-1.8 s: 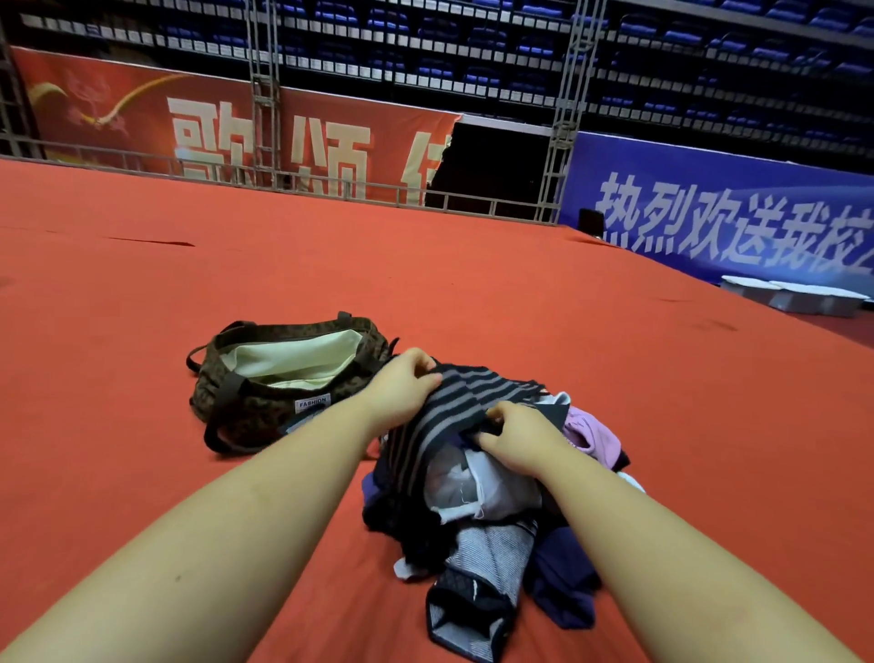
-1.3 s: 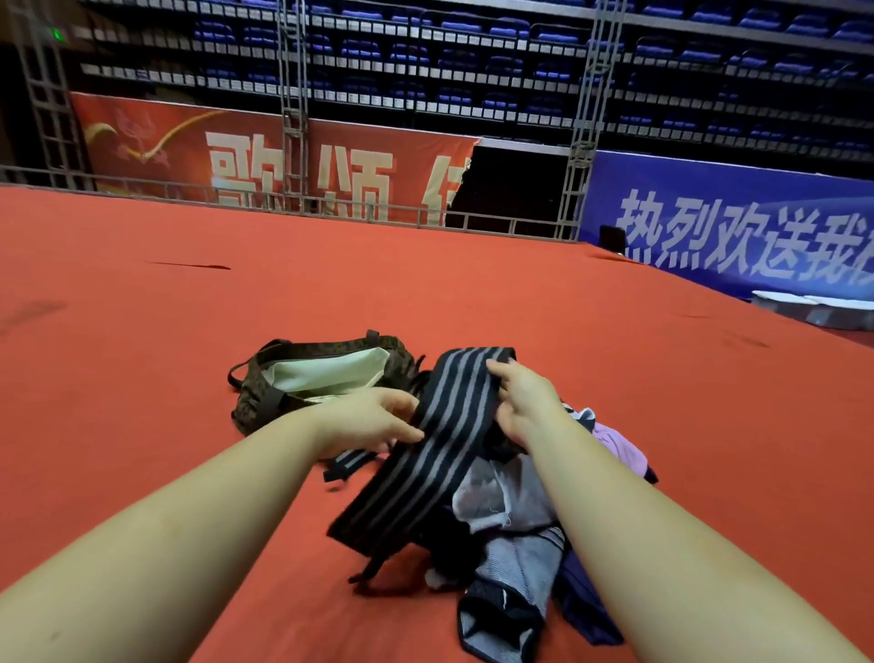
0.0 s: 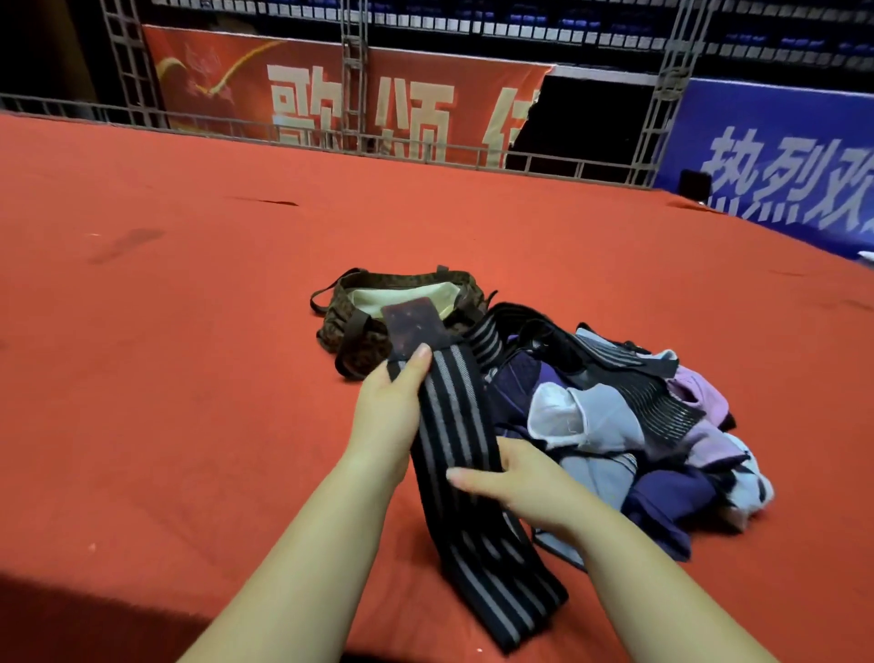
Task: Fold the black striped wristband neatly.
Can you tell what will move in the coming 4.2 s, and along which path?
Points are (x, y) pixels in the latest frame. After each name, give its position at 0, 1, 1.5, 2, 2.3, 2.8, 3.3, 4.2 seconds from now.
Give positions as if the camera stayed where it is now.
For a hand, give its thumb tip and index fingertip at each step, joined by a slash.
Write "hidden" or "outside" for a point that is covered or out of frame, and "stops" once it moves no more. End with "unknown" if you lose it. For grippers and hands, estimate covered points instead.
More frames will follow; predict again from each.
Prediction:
black wristband with grey stripes: (471, 499) (441, 556) (530, 575) (534, 580) (545, 591) (555, 588) (555, 588) (489, 568)
black wristband with grey stripes: (494, 332) (494, 332) (494, 332) (494, 332) (494, 332) (494, 332) (494, 331) (475, 356)
left hand: (429, 347)/(446, 350) (359, 514)/(326, 473) (540, 573)/(514, 565) (603, 600)/(568, 571) (570, 534)/(553, 534) (513, 408)/(502, 411) (475, 349)/(462, 326) (366, 470)/(341, 449)
right hand: (446, 469)/(442, 468) (509, 587)/(512, 576) (597, 586)/(634, 584) (705, 630)/(749, 618) (630, 547)/(648, 538) (526, 409)/(543, 407) (535, 317)/(534, 309) (411, 498)/(414, 480)

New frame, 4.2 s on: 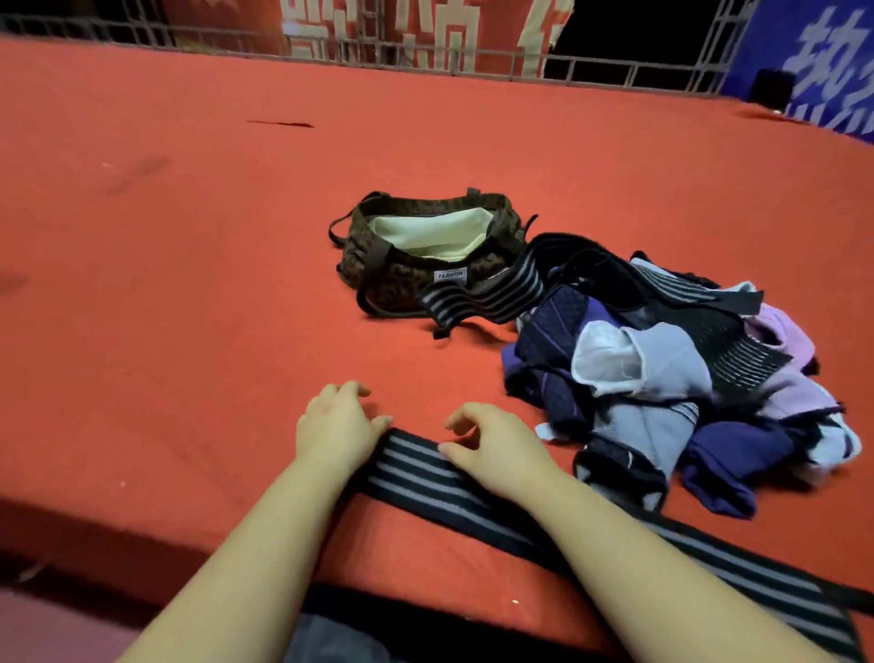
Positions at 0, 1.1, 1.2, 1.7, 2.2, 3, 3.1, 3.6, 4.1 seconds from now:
black wristband with grey stripes: (526, 522) (666, 522) (696, 537) (729, 602) (724, 595) (706, 515) (668, 513) (503, 525) (454, 499)
left hand: (391, 412)/(364, 389) (680, 574)/(645, 439) (705, 582)/(675, 446) outside/(735, 541) (747, 655)/(707, 521) (657, 433)/(686, 430) (587, 393)/(609, 389) (436, 461)/(397, 397) (492, 514)/(500, 533)
right hand: (439, 443)/(443, 425) (692, 477)/(680, 468) (733, 497)/(728, 495) (818, 612)/(845, 641) (805, 610)/(851, 633) (701, 499)/(692, 475) (649, 535)/(645, 511) (553, 518)/(581, 495) (522, 484)/(514, 467)

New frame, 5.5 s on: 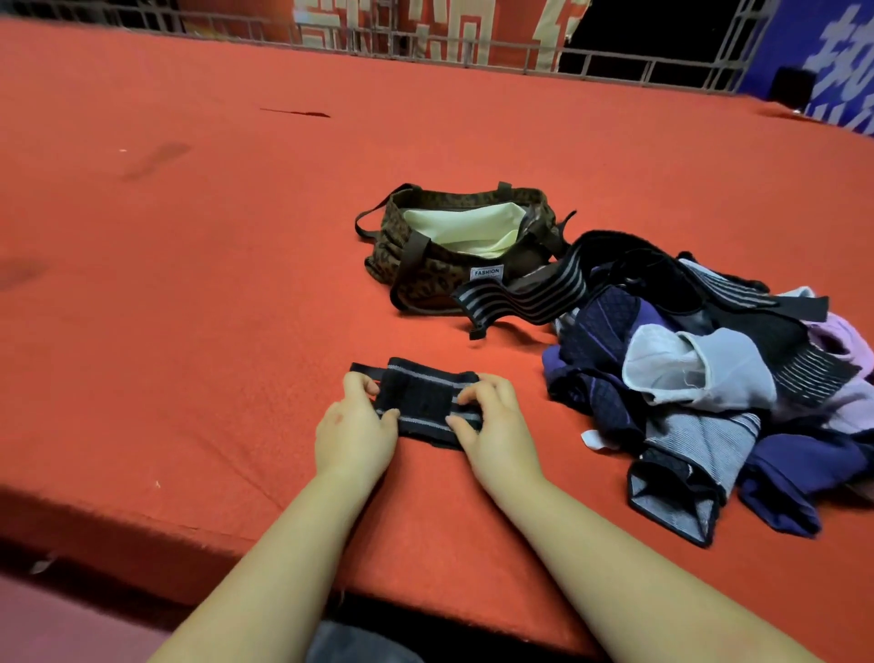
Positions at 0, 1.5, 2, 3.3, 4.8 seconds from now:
black wristband with grey stripes: (426, 402) (381, 328) stops
black wristband with grey stripes: (549, 287) (534, 293) (593, 269) (710, 313) (667, 295)
left hand: (390, 402)/(371, 390) (511, 306)/(514, 259) (571, 265)/(566, 261) (685, 328)/(706, 297) (682, 248)/(692, 262)
right hand: (450, 421)/(456, 404) (556, 275)/(549, 269) (643, 252)/(631, 247) (740, 343)/(762, 301) (747, 265)/(802, 209)

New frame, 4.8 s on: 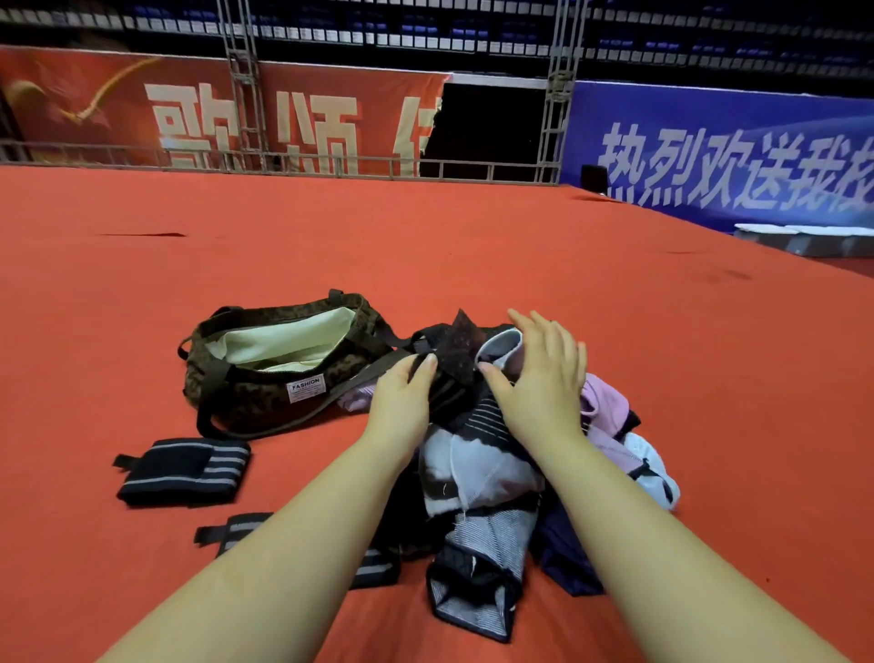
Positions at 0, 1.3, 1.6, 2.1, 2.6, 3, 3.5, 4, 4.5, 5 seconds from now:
black wristband with grey stripes: (444, 390) (318, 550) (271, 568) outside outside outside outside outside outside outside
left hand: (431, 353)/(447, 362) (294, 457)/(321, 459) (216, 485)/(242, 484) (137, 626)/(118, 645) (196, 647)/(170, 594) (337, 656)/(331, 593) outside/(389, 660) outside/(621, 659) (370, 628)/(387, 632) (111, 640)/outside
right hand: (484, 360)/(510, 309) (316, 501)/(323, 512) (262, 641)/(273, 605) outside/(332, 662) outside outside outside (610, 629)/(610, 633) (415, 616)/(468, 636) (200, 613)/(242, 621)

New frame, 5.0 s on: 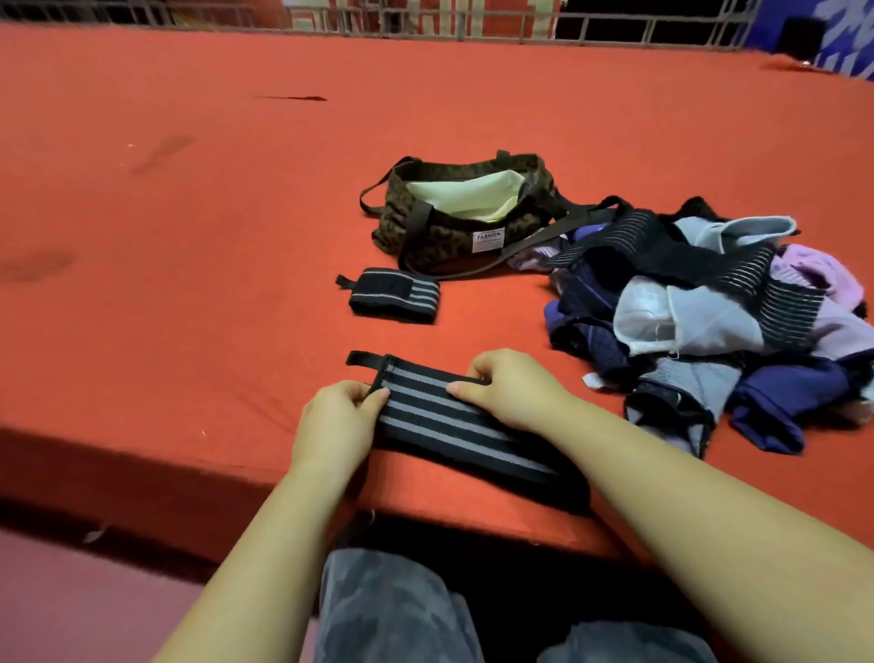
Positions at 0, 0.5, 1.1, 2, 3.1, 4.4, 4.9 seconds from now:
black wristband with grey stripes: (464, 431) (434, 426) (448, 423) (551, 440) (497, 446) (394, 292) (410, 284)
left hand: (384, 387)/(384, 403) (358, 392)/(353, 408) (401, 396)/(371, 386) (572, 453)/(568, 419) (460, 443)/(429, 457) (364, 290)/(360, 290) (385, 278)/(377, 258)
right hand: (444, 384)/(476, 395) (417, 388)/(446, 397) (444, 433)/(435, 402) (642, 411)/(642, 368) (521, 438)/(552, 427) (412, 302)/(419, 297) (416, 326)/(429, 275)

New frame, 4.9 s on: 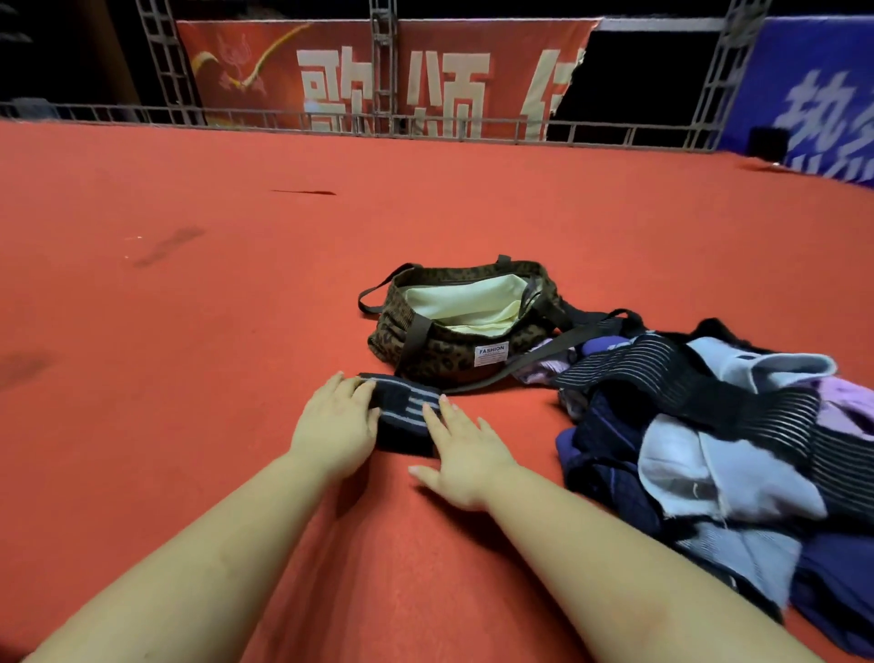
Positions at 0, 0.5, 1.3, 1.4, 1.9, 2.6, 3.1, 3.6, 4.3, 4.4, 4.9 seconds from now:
black wrap with thin pinstripes: (724, 403) (693, 385) (731, 387) (726, 384) (705, 400) (663, 346) (619, 342) (518, 420) (512, 587) (516, 591) (520, 615)
left hand: (376, 403)/(369, 377) (628, 403)/(631, 377) (765, 364)/(779, 349) (773, 354)/(787, 340) (842, 466)/(854, 400) (761, 317)/(764, 316) (684, 286)/(706, 289) (531, 355)/(564, 354) (431, 573)/(450, 579) (403, 577)/(423, 571) (348, 605)/(340, 559)
right hand: (409, 463)/(425, 399) (653, 418)/(661, 366) (834, 423)/(856, 348) (838, 445)/(847, 380) (836, 434)/(857, 424) (871, 454)/(865, 440) (759, 443)/(756, 434) (609, 494)/(589, 417) (567, 627)/(597, 654) (571, 629)/(603, 655) outside

